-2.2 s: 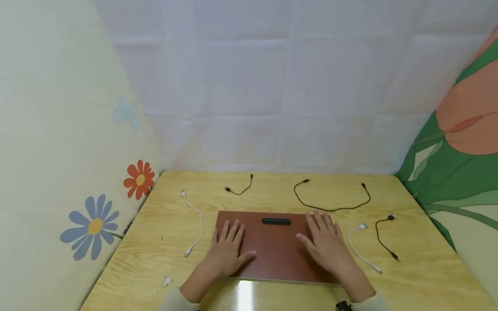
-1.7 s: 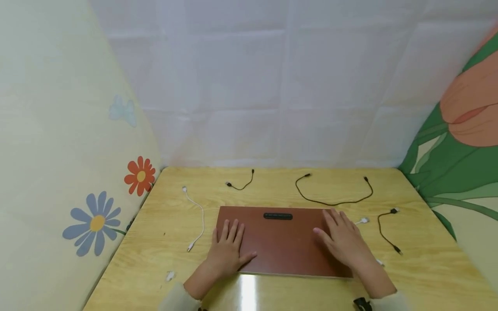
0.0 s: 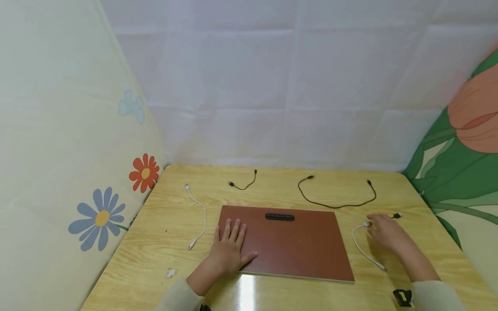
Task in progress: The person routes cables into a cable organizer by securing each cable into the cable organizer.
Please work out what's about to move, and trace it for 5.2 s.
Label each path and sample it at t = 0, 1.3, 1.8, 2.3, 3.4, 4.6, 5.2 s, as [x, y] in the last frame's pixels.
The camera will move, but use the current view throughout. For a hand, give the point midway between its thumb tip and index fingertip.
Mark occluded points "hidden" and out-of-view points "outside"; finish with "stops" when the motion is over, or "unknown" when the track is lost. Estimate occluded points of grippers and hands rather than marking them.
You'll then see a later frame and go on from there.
short white USB cable: [359, 247] [356, 253] [358, 254] [351, 241] [319, 242] [285, 235] [269, 233]
right hand: [374, 224] [370, 231] [370, 219] [373, 202] [337, 196] [298, 202] [281, 202]

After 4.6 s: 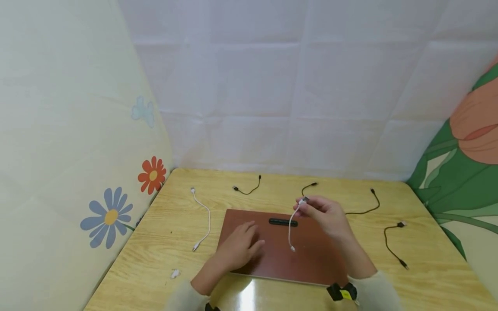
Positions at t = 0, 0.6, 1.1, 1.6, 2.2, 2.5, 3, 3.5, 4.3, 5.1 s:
short white USB cable: [289, 225] [274, 225] [274, 229] [273, 236] [273, 237] stops
left hand: [263, 236] [278, 241] [275, 247] [273, 251] stops
right hand: [301, 206] [284, 205] [280, 206] [276, 212] stops

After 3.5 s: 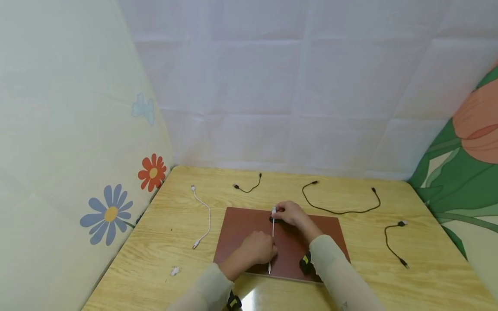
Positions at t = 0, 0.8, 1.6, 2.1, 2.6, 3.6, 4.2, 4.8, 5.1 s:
longer white USB cable: [210, 215] [210, 215] [210, 215] [210, 215] [210, 215] [210, 215] [211, 217] [201, 216] [199, 216]
left hand: [273, 254] [272, 255] [273, 253] [244, 227] [212, 212] [203, 210] stops
right hand: [276, 216] [277, 213] [277, 214] [278, 214] [298, 232] unknown

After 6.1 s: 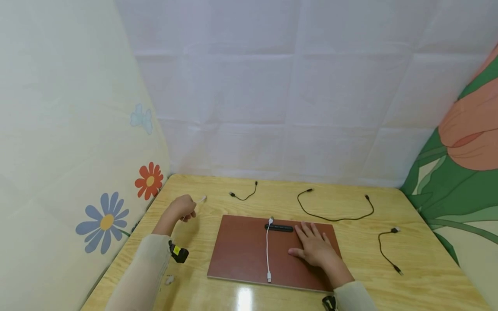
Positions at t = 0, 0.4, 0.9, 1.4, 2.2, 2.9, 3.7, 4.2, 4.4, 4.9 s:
longer white USB cable: [181, 219] [183, 220] [189, 219] [198, 218] [216, 217] [235, 220] [250, 222] [259, 225] [263, 227] [274, 236]
left hand: [194, 210] [197, 204] [204, 202] [215, 202] [233, 204] [249, 210] [265, 214] [273, 219] [276, 221] [281, 237]

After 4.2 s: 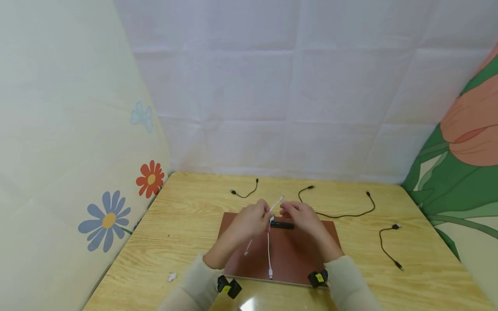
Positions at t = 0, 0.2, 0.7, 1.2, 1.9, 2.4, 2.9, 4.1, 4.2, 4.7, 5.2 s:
longer white USB cable: [261, 223] [265, 225] [275, 233] [280, 245] [278, 258] [275, 261] [273, 262] [280, 262] stops
left hand: [274, 216] [277, 219] [283, 234] [286, 250] [283, 254] [278, 258] [275, 264] [283, 271] [282, 271] [269, 247] [255, 219]
right hand: [284, 206] [285, 204] [286, 204] [283, 208] [278, 219] [277, 220] [277, 220] [280, 218] [281, 218] [292, 220] [298, 235]

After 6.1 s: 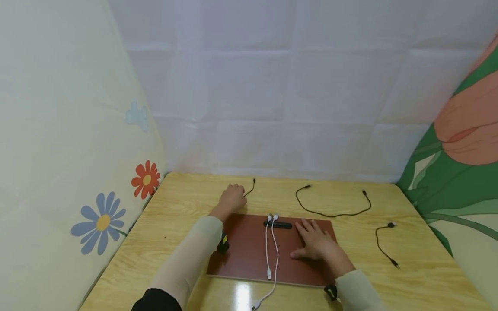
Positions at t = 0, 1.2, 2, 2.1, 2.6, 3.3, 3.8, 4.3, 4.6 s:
short black USB cable: [247, 194] [247, 194] [251, 190] [250, 189] [244, 182] [239, 186] [243, 189] [247, 194] [251, 196]
left hand: [246, 196] [246, 197] [245, 196] [244, 195] [242, 186] [243, 185] [246, 186] [250, 190] [254, 193]

